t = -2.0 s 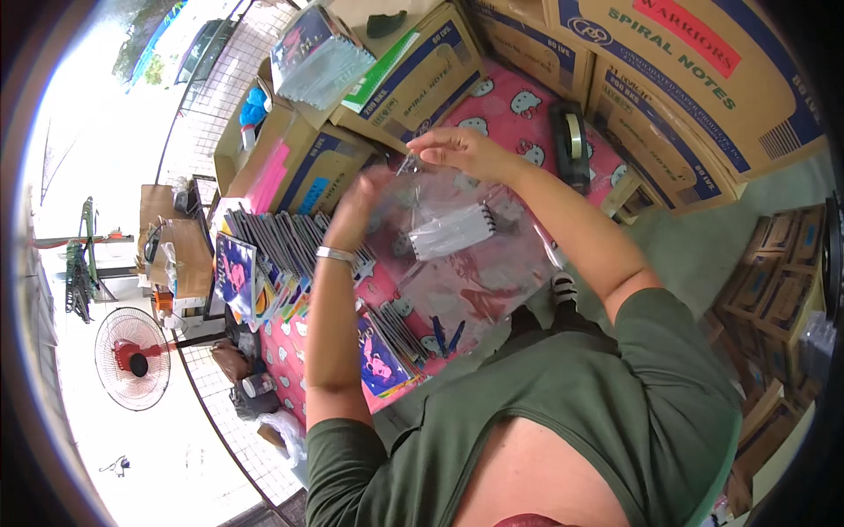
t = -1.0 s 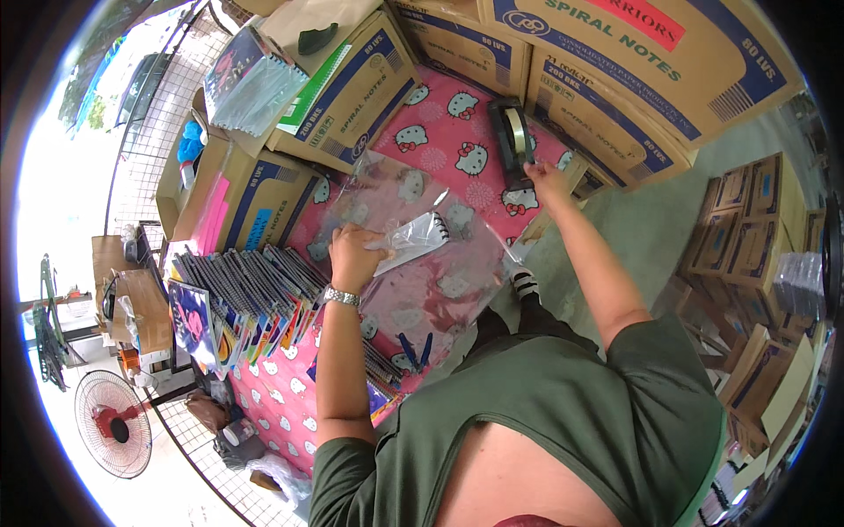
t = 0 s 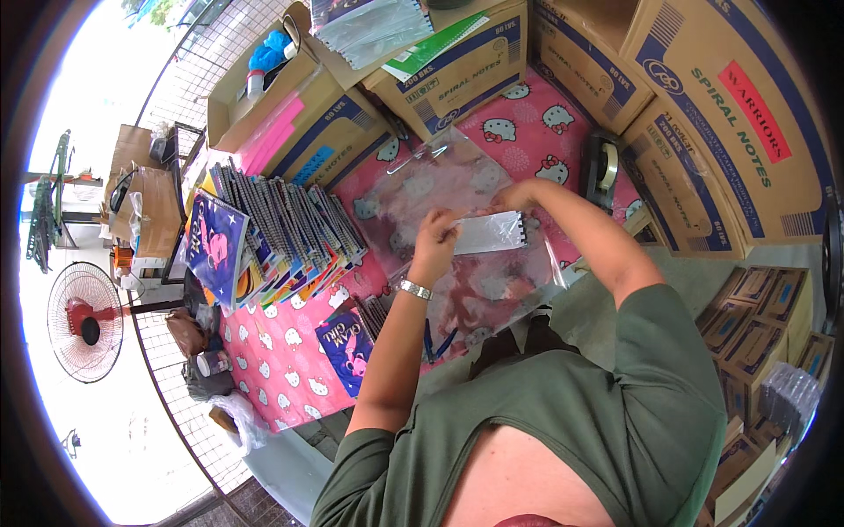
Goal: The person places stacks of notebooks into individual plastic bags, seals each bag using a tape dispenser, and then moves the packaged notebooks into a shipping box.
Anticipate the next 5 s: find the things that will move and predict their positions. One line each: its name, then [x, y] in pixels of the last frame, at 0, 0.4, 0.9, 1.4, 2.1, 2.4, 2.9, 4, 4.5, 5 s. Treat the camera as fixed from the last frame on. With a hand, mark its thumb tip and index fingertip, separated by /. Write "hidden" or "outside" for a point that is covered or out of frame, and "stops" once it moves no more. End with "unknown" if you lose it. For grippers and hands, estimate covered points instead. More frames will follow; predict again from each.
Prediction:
plastic-wrapped notebook bundle: [487, 233] [461, 213] outside hidden hidden hidden hidden hidden hidden hidden
stack of spiral notebooks: [218, 246] [218, 246] [218, 246] [218, 246] [212, 245] [212, 238] [194, 245] [468, 258] [464, 272] [468, 246]
left hand: [460, 229]/[466, 219] [395, 226]/[426, 208] outside [309, 330]/[306, 324] [176, 240]/[207, 233] [182, 230]/[204, 231] [175, 237]/[182, 233] [463, 294]/[442, 266] [463, 298]/[458, 275] [450, 293]/[445, 264]
right hand: [485, 225]/[500, 220] [498, 238]/[504, 192] outside [429, 242]/[429, 242] [230, 207]/[248, 204] [234, 198]/[238, 211] [215, 199]/[222, 207] [496, 280]/[497, 226] [492, 287]/[489, 238] [482, 254]/[498, 211]

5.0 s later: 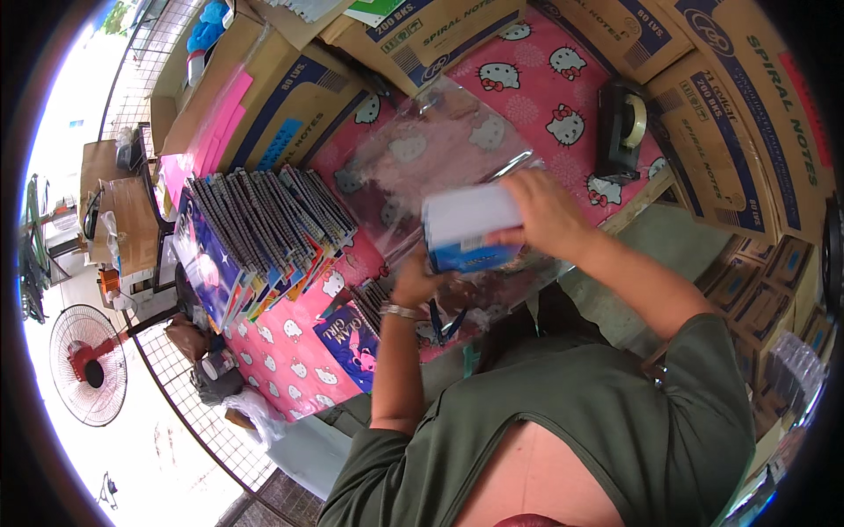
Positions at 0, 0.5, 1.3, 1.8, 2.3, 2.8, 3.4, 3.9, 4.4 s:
stack of spiral notebooks: [472, 227] [450, 204] [451, 203] [451, 203] [451, 203] [451, 203] [451, 203] [450, 204] [449, 213]
clear plastic wrapping sheet: [435, 178] [435, 178] [469, 220] [465, 215] [467, 212] [450, 199] [439, 195] [447, 190] [458, 204]
left hand: [455, 274]/[445, 240] [414, 201]/[409, 195] [468, 326]/[442, 309] [461, 312]/[459, 298] [366, 281]/[348, 271] [498, 266]/[474, 234] [498, 270]/[472, 236] [436, 213]/[420, 188] [402, 219]/[404, 197]
right hand: [492, 238]/[505, 182] [490, 182]/[508, 178] [484, 262]/[481, 252] [561, 255]/[555, 251] [509, 147]/[504, 142] [455, 135]/[460, 143] [407, 130]/[402, 125] [463, 211]/[452, 202] [450, 222]/[446, 216]

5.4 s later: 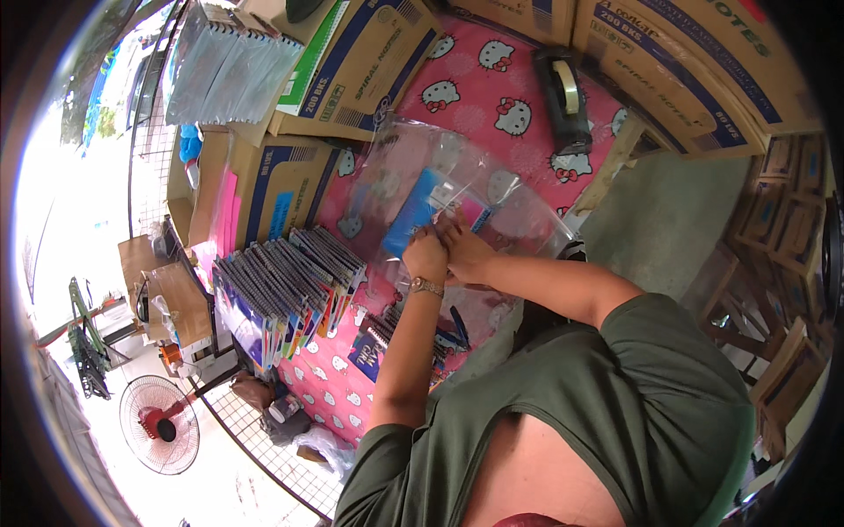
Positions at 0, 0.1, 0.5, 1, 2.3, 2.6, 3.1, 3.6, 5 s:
stack of spiral notebooks: [433, 221] [433, 221] [435, 219] [431, 223] [420, 266] [424, 265] [422, 262] [420, 263] [425, 252]
clear plastic wrapping sheet: [442, 215] [441, 214] [440, 219] [434, 223] [418, 257] [422, 259] [420, 255] [415, 263] [424, 248]
left hand: [433, 241]/[429, 233] [433, 242]/[430, 233] [463, 241]/[427, 224] [469, 251]/[440, 231] [456, 297]/[412, 298] [427, 294]/[398, 286] [431, 300]/[386, 289] [341, 251]/[336, 251] [478, 277]/[435, 251]
right hand: [446, 278]/[435, 242] [447, 275]/[437, 241] [581, 131]/[581, 136] [442, 235]/[443, 226] [375, 212]/[399, 223] [457, 280]/[445, 218] [465, 284]/[450, 257] [457, 270]/[448, 250] [577, 128]/[580, 133]

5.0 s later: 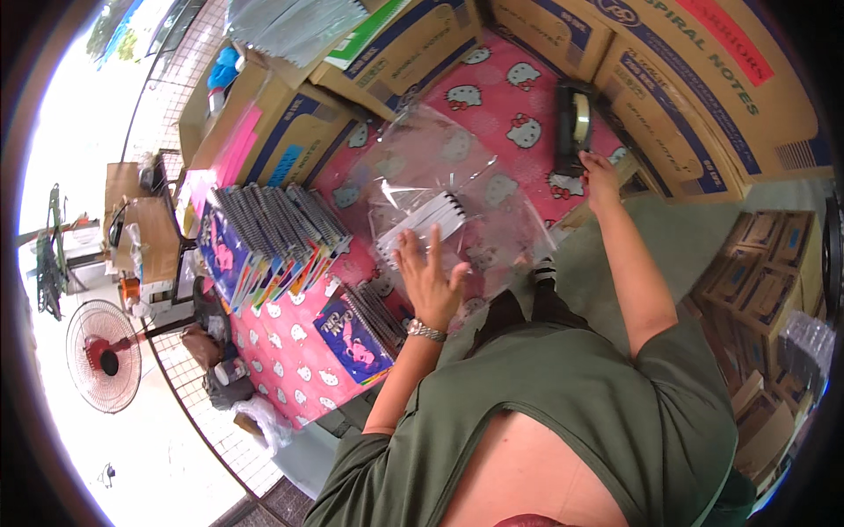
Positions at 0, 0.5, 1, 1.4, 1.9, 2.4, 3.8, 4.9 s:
left hand: [466, 262]/[432, 229] [466, 262]/[440, 231] [421, 261]/[410, 234] [421, 261]/[409, 244] [407, 242]/[393, 237] [401, 231]/[399, 223] [393, 240]/[376, 218] [408, 290]/[403, 274]
right hand: [580, 156]/[581, 161] [420, 231]/[426, 219] [402, 218]/[407, 209] [443, 257]/[411, 233] [561, 144]/[570, 144] [521, 179]/[521, 179] [431, 205]/[431, 187] [453, 252]/[443, 232]

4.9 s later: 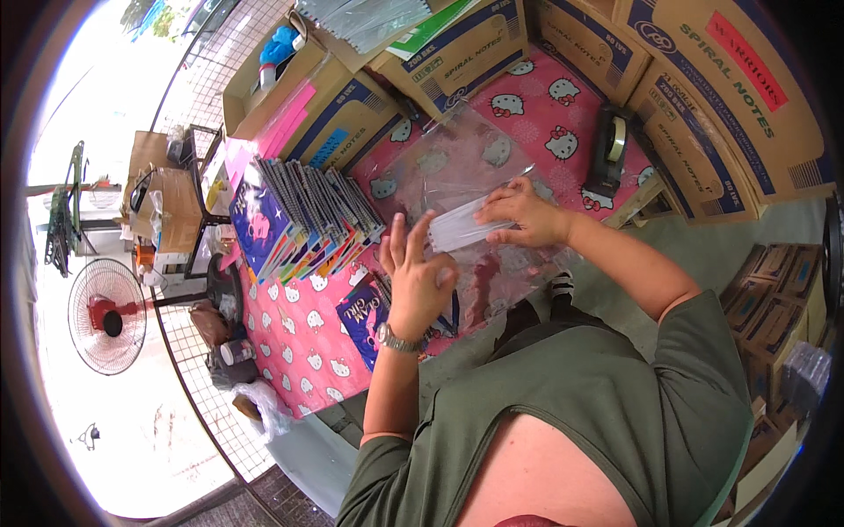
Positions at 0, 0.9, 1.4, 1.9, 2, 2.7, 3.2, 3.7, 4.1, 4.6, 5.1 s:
stack of spiral notebooks: [471, 223] [476, 220] [470, 224] [474, 225] [484, 218] [463, 225] [474, 219] [479, 219] [481, 219] [483, 230] outside
clear plastic wrapping sheet: [471, 223] [476, 216] [470, 220] [467, 217] [480, 212] [463, 225] [474, 219] [479, 216] [481, 219] [483, 230] outside
left hand: [446, 274]/[444, 257] [509, 265]/[487, 224] [510, 266]/[496, 223] [478, 249]/[472, 231] [471, 235]/[468, 223] [456, 244]/[452, 236] [449, 222]/[442, 209] [451, 213]/[451, 212] [454, 213]/[444, 197] [462, 246]/[438, 217] outside
right hand: [493, 242]/[484, 223] [613, 177]/[612, 179] [477, 217]/[488, 205] [471, 238]/[474, 214] [472, 187]/[472, 168] [478, 235]/[455, 193] [610, 173]/[614, 178] [550, 185]/[550, 185] [471, 204]/[485, 189] [526, 240]/[516, 199] outside

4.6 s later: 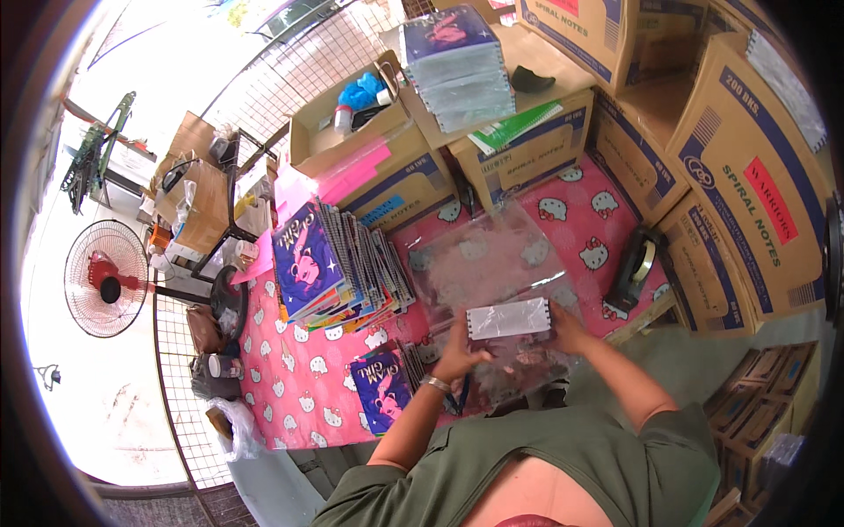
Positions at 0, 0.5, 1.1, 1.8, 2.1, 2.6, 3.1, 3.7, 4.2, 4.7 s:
stack of spiral notebooks: [509, 324] [406, 12] [447, 10] hidden hidden hidden hidden hidden hidden hidden
clear plastic wrapping sheet: [509, 324] [406, 12] [447, 10] hidden hidden hidden hidden hidden hidden hidden
stack of spiral notebooks: [307, 261] [307, 261] [307, 261] [311, 250] [313, 304] [297, 258] [299, 334] [508, 336] [504, 343] [504, 309]
left hand: [490, 337]/[474, 306] [361, 19]/[350, 5] [374, 26]/[370, 25] [271, 240]/[286, 244] [272, 301]/[289, 285] [269, 256]/[276, 250] [267, 337]/[294, 299] [499, 364]/[494, 348] [494, 363]/[492, 342] [475, 311]/[472, 297]
right hand: [544, 339]/[543, 301] outside [456, 3]/outside [330, 252]/[357, 228] [362, 314]/[340, 268] [313, 243]/[309, 239] [353, 277]/[294, 289] [532, 353]/[536, 306] [532, 352]/[538, 301] [529, 294]/[551, 288]

